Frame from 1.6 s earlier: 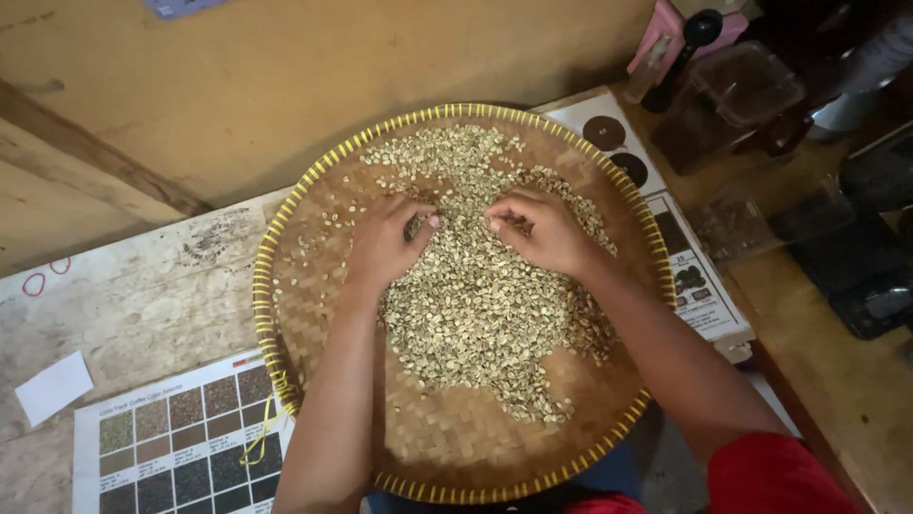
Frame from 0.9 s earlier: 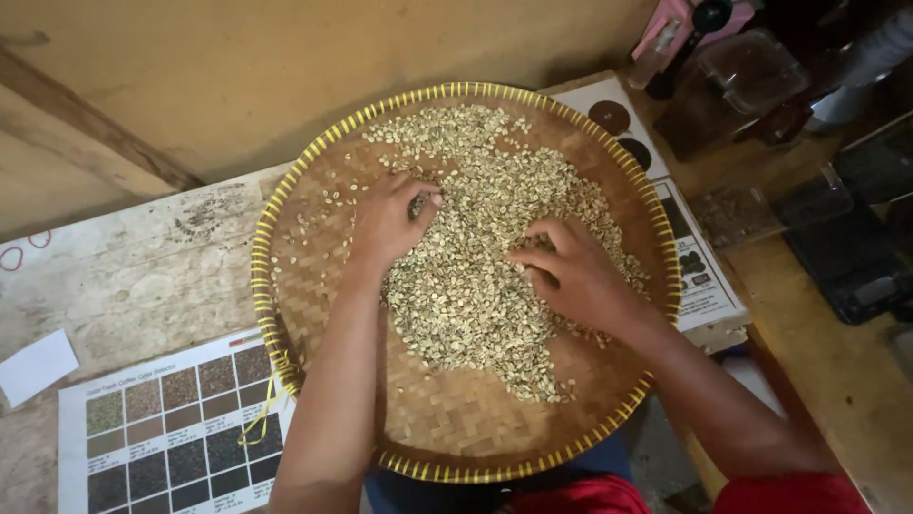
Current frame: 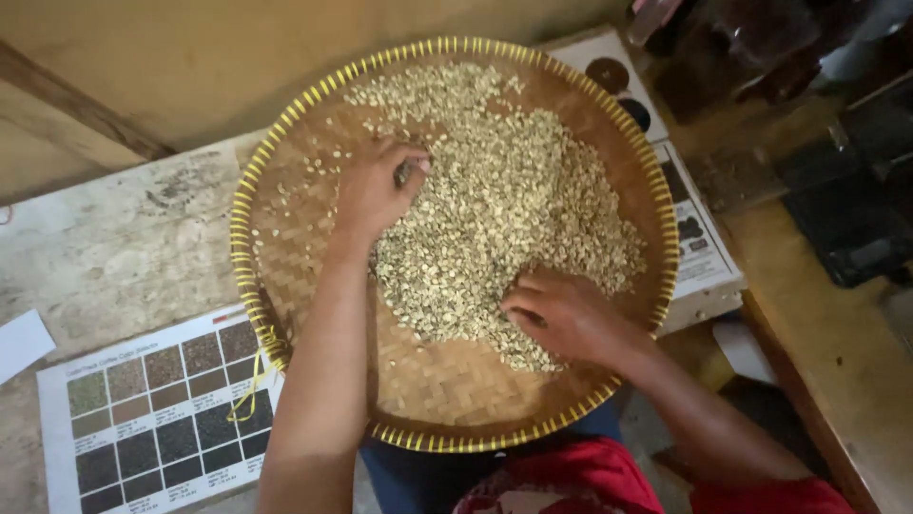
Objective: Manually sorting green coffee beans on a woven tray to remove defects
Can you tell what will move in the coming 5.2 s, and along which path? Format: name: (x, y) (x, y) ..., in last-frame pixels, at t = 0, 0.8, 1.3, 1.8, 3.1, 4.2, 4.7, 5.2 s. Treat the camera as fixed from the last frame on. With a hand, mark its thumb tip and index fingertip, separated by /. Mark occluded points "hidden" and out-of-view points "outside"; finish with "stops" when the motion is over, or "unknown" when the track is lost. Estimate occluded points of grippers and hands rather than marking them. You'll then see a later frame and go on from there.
right hand: (514, 316)/(511, 312) (507, 303)/(504, 306) (510, 304)/(507, 305) (503, 305)/(505, 303) (504, 304)/(502, 305) (507, 288)/(501, 289) (508, 289)/(501, 286) (491, 290)/(481, 285)

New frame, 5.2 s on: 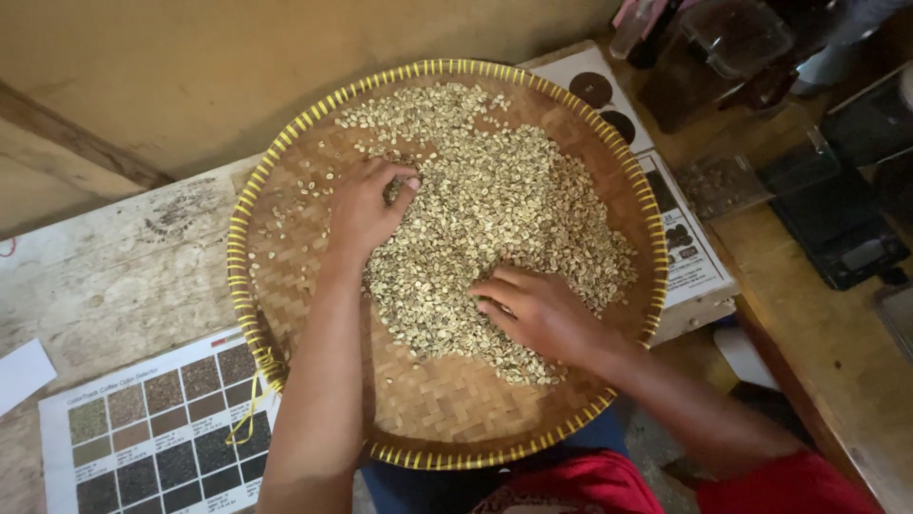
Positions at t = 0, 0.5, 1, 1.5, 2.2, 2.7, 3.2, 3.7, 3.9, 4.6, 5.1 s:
left hand: (414, 186)/(416, 176) (416, 186)/(417, 175) (415, 184)/(418, 174) (416, 185)/(419, 175) (418, 184)/(419, 175) (416, 185)/(419, 175) (417, 185)/(419, 174) (418, 185)/(419, 178) (420, 185)/(416, 176) (394, 172)/(395, 162) (341, 150)/(339, 137)
right hand: (484, 304)/(473, 300) (490, 281)/(486, 281) (515, 285)/(499, 283) (484, 312)/(467, 307) (479, 311)/(467, 308) (478, 309)/(475, 307) (494, 293)/(489, 299) (637, 224)/(621, 224) (779, 137)/(760, 147) (471, 418)/(437, 394) (442, 274)/(432, 245)

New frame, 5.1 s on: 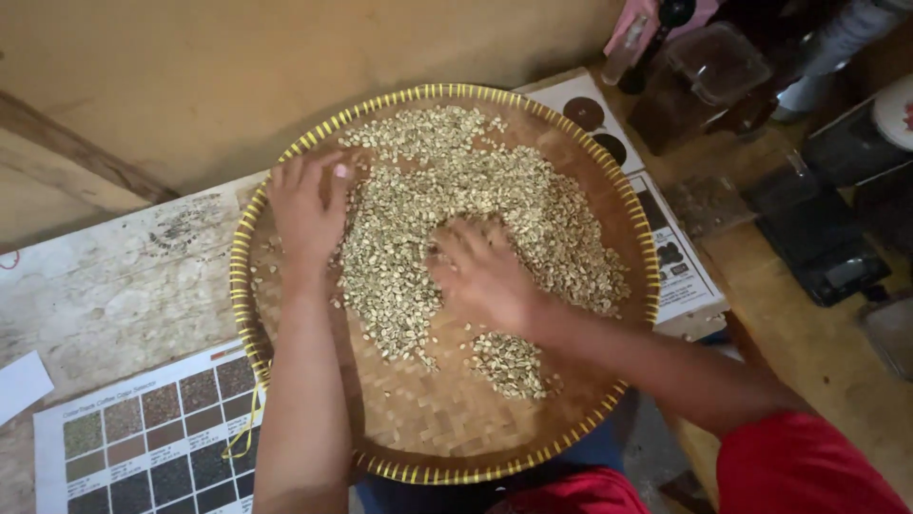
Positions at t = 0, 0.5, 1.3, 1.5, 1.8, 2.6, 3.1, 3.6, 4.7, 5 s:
pile of green coffee beans: (471, 240) (475, 232) (467, 253) (481, 254) (478, 255) (480, 255) (477, 257) (483, 259) (485, 249) (486, 247)
left hand: (343, 168)/(342, 156) (297, 168)/(297, 161) (401, 190)/(389, 166) (453, 212)/(449, 190) (451, 204)/(458, 187) (467, 204)/(485, 210) (407, 194)/(385, 179) (456, 210)/(474, 201) (463, 231)/(463, 211) (462, 230)/(461, 211)
right hand: (440, 289)/(431, 260) (320, 321)/(311, 289) (490, 196)/(478, 182) (500, 191)/(494, 181) (507, 181)/(506, 171) (504, 189)/(501, 176) (505, 187)/(503, 177) (489, 207)/(485, 192) (477, 274)/(474, 275) (473, 278)/(471, 272)

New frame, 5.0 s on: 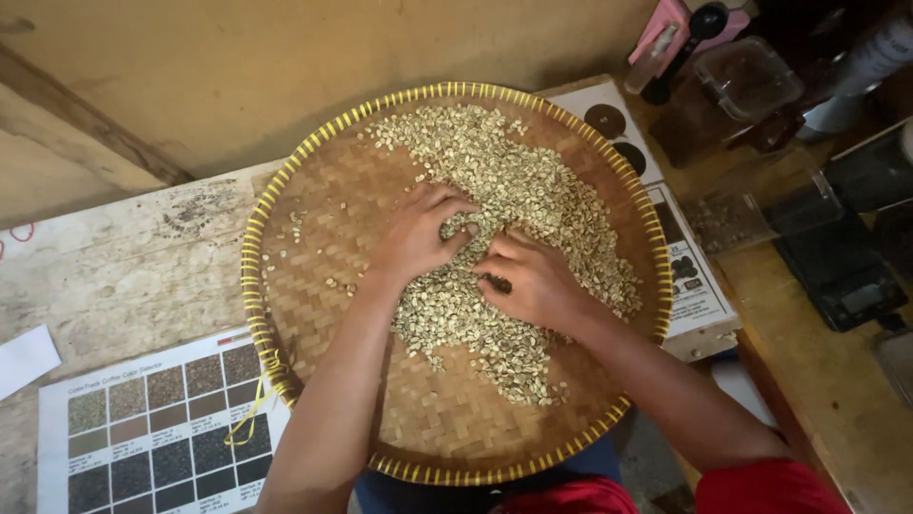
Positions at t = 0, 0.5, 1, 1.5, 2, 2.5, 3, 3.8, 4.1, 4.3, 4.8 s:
right hand: (485, 281)/(483, 275) (480, 280)/(480, 275) (526, 250)/(518, 255) (480, 275)/(472, 274) (499, 255)/(487, 246) (480, 266)/(471, 265) (484, 255)/(479, 254) (479, 265)/(478, 261) (507, 227)/(508, 226) (529, 223)/(520, 224) (687, 213)/(674, 217)

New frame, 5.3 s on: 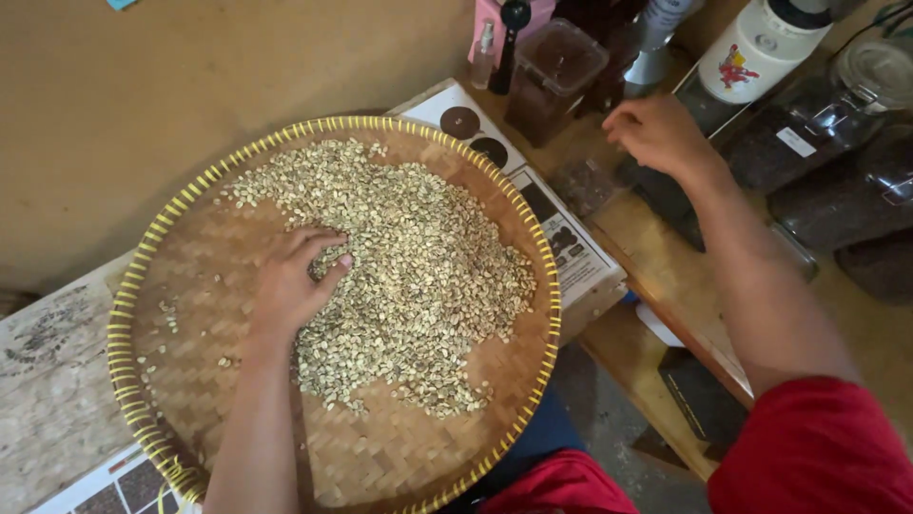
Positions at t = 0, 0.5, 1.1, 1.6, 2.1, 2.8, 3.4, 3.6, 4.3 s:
pile of green coffee beans: (399, 274) (399, 274) (396, 256) (411, 255) (411, 253) (391, 272) (390, 284) (403, 288) (383, 284)
left hand: (351, 259)/(345, 239) (332, 257)/(330, 240) (303, 245)/(292, 224) (220, 246)/(205, 224) (222, 244)/(201, 227) (254, 240)/(242, 222) (317, 247)/(301, 218) (372, 268)/(369, 232) (257, 240)/(243, 217)
right hand: (618, 117)/(604, 132) (451, 344)/(428, 339) (367, 450)/(341, 447) (240, 375)/(226, 318) (191, 366)/(176, 326) (365, 263)/(352, 225) (362, 250)/(352, 250) (384, 214)/(373, 193) (365, 201)/(352, 180)

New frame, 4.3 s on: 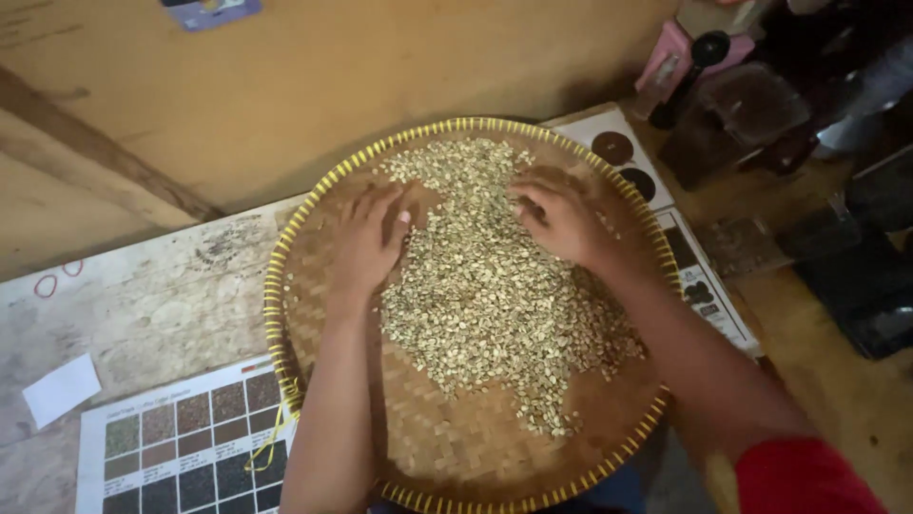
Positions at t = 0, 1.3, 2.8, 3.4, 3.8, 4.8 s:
pile of green coffee beans: (491, 286) (505, 275) (515, 263) (509, 276) (499, 279) (494, 282)
left hand: (407, 216)/(401, 193) (452, 233)/(439, 204) (326, 197)/(333, 180) (338, 198)/(344, 176) (365, 202)/(368, 182) (377, 201)/(382, 180)
right hand: (514, 206)/(507, 183) (503, 364)/(472, 316) (364, 400)/(354, 371) (464, 266)/(462, 235) (507, 244)/(508, 210) (509, 325)/(499, 276)

